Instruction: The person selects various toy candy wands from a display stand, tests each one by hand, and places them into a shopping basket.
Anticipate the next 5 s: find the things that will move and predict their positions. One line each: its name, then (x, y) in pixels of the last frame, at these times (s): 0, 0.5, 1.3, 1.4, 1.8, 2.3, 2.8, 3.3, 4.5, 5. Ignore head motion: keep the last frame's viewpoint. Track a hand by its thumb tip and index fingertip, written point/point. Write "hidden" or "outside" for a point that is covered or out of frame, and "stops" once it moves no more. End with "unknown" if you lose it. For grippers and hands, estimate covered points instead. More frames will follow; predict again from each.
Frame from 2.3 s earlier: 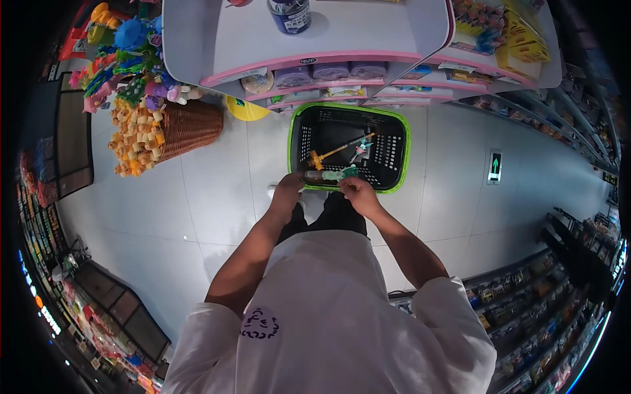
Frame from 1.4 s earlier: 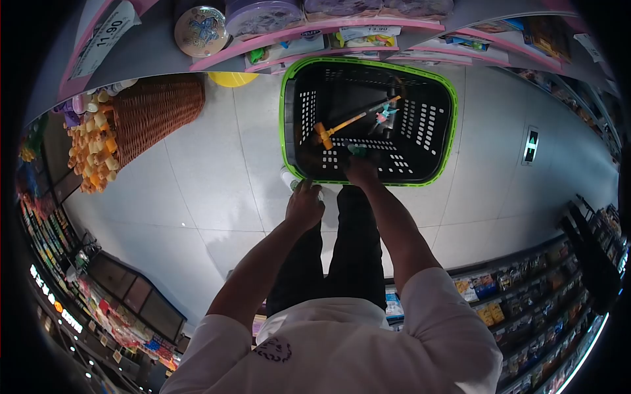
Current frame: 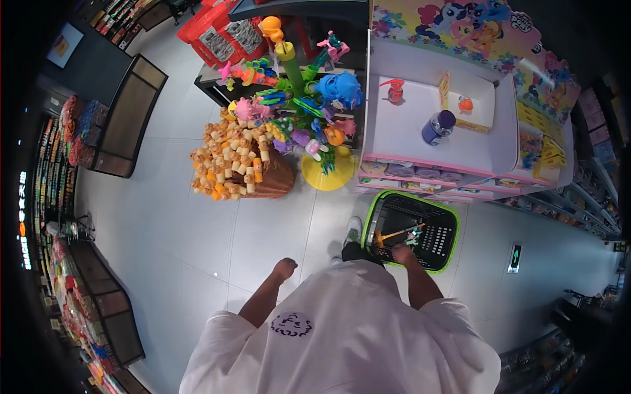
pink and purple bunny hammer wand: (310, 145) (310, 145) (310, 145) (310, 145) (310, 145) (310, 145) (309, 144) (311, 142) (279, 164) (266, 159)
left hand: (295, 267)/(296, 265) (287, 230)/(288, 229) (276, 196)/(278, 196) (275, 200)/(278, 199) (268, 207)/(269, 208) (271, 197)/(273, 197) (259, 206)/(261, 207) (292, 156)/(294, 150) (264, 159)/(269, 161) (253, 159)/(261, 166)
right hand: (393, 255)/(394, 252) (373, 206)/(375, 207) (329, 178)/(328, 173) (322, 166)/(322, 160) (321, 154)/(322, 148) (319, 158)/(322, 159) (317, 145)/(316, 149) (322, 151)/(322, 151) (302, 180)/(306, 169) (287, 192)/(289, 187)

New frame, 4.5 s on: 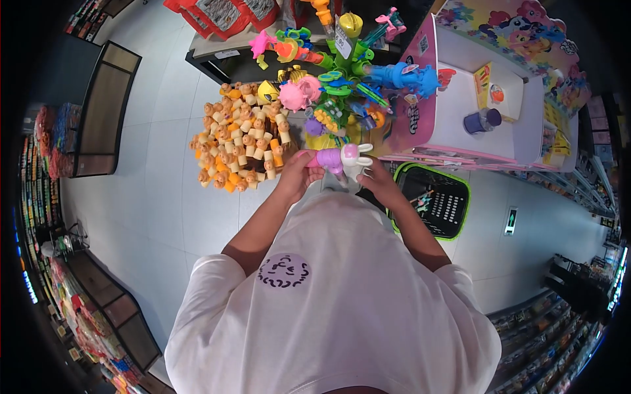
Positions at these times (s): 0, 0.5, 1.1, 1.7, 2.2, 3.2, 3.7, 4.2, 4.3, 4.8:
pink and purple bunny hammer wand: (336, 160) (319, 154) (323, 154) (329, 156) (324, 156) (335, 154) (334, 153) (324, 158) stops
left hand: (311, 152)/(316, 154) (296, 153)/(307, 160) (301, 156)/(311, 159) (304, 154)/(315, 154) (292, 148)/(311, 151) (306, 164)/(322, 149) (302, 155)/(322, 149) (292, 145)/(316, 143) stops
right hand: (359, 174)/(357, 160) (340, 188)/(338, 180) (343, 191)/(342, 182) (341, 185)/(343, 178) (341, 188)/(346, 172) (346, 184)/(348, 176) (347, 187)/(349, 176) (343, 195)/(344, 177) stops

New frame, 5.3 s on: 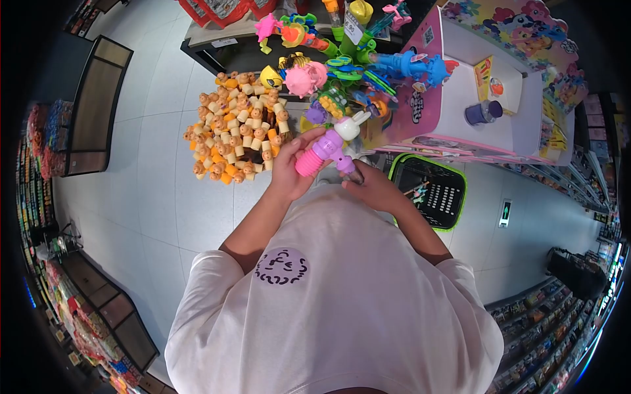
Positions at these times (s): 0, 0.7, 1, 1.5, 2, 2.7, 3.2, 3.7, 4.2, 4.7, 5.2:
pink and purple bunny hammer wand: (328, 145) (321, 146) (321, 145) (329, 139) (331, 133) (354, 139) (356, 143) (352, 149) (342, 148) (352, 152) (356, 154)
left hand: (296, 137)/(322, 130) (290, 128)/(306, 138) (290, 125)/(305, 138) (295, 125)/(317, 127) (305, 138)/(323, 122) (342, 160)/(339, 136) (336, 146)/(340, 140) (330, 147)/(335, 145) (320, 147)/(325, 144) (347, 161)/(345, 148) (354, 170)/(348, 149)
right hand: (346, 185)/(346, 166) (339, 191)/(346, 168) (338, 189)/(343, 170) (346, 184)/(349, 162) (351, 171)/(353, 149) (358, 168)/(363, 149) (359, 173)/(362, 156) (356, 178)/(356, 163) (347, 175)/(347, 163) (357, 182)/(356, 161) (376, 159)/(375, 134)

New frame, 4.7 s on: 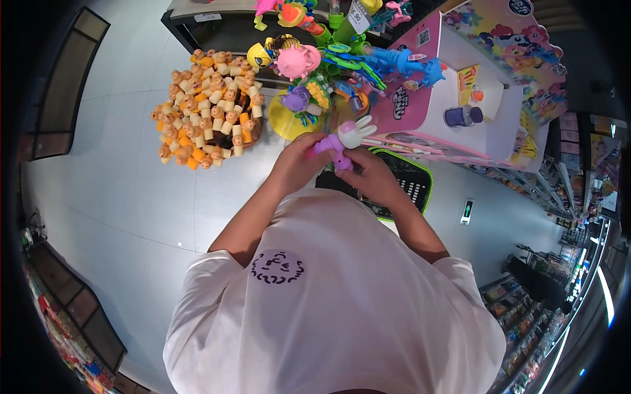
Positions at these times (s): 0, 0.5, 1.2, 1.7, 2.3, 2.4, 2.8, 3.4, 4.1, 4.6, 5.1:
pink and purple bunny hammer wand: (337, 143) (345, 147) (347, 145) (324, 156) (296, 163) (299, 163) (339, 157) (365, 165) (374, 178) (385, 185) (371, 183)
left hand: (332, 152)/(330, 138) (340, 162)/(335, 139) (349, 159)/(345, 136) (329, 173)/(323, 153) (304, 182)/(298, 161) (307, 182)/(300, 161) (356, 173)/(348, 151) (381, 179)/(377, 161) (381, 182)/(375, 178) (372, 201)/(368, 198) (353, 197)/(349, 193)
right hand: (341, 174)/(340, 153) (363, 152)/(363, 127) (377, 143)/(371, 127) (353, 151)/(349, 146) (330, 157)/(320, 153) (334, 156)/(324, 153) (388, 155)/(377, 152) (414, 171)/(410, 169) (411, 182)/(409, 181) (400, 193)/(398, 191) (378, 193)/(374, 192)

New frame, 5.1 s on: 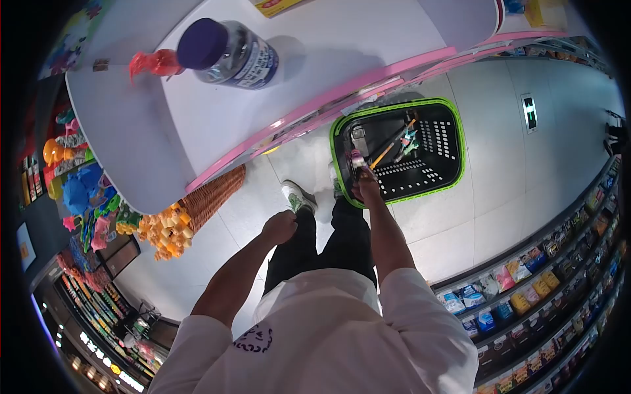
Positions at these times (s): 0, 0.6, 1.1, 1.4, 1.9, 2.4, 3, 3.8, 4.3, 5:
pink and purple bunny hammer wand: (358, 161) (377, 136) stops
orange smiling figure candy wand: (172, 164) (172, 164) (172, 164) (172, 164) (172, 164) (172, 164) (181, 161) (177, 213) (166, 268) (156, 258)
left hand: (296, 225)/(294, 218) (273, 226)/(272, 220) (245, 258)/(247, 255) (232, 257)/(235, 254) (216, 258)/(220, 255) (206, 258)/(210, 255) (201, 267)/(205, 263) (204, 262)/(208, 258) (171, 281)/(163, 266) (161, 279)/(169, 274)
right hand: (360, 179)/(356, 179) (361, 194)/(365, 196) (320, 187)/(321, 186) (311, 196)/(315, 197) (241, 209)/(245, 208) (184, 172)/(190, 161) (180, 156)/(180, 147) (183, 204)/(191, 197) (170, 250)/(175, 244) (169, 235)/(174, 238)

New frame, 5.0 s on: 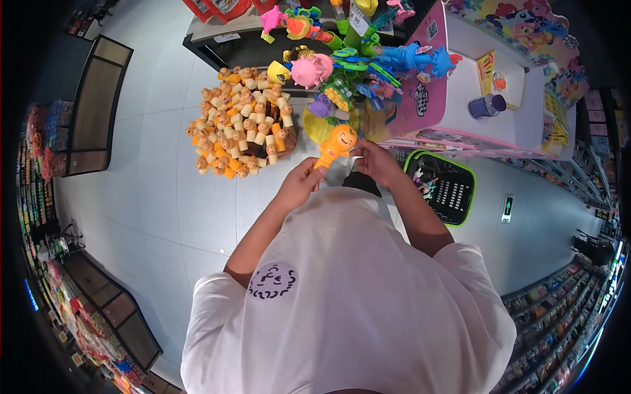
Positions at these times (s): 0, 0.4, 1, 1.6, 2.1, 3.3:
right hand: (364, 139)/(353, 144) (342, 160)/(336, 160) (336, 171)/(331, 170) stops

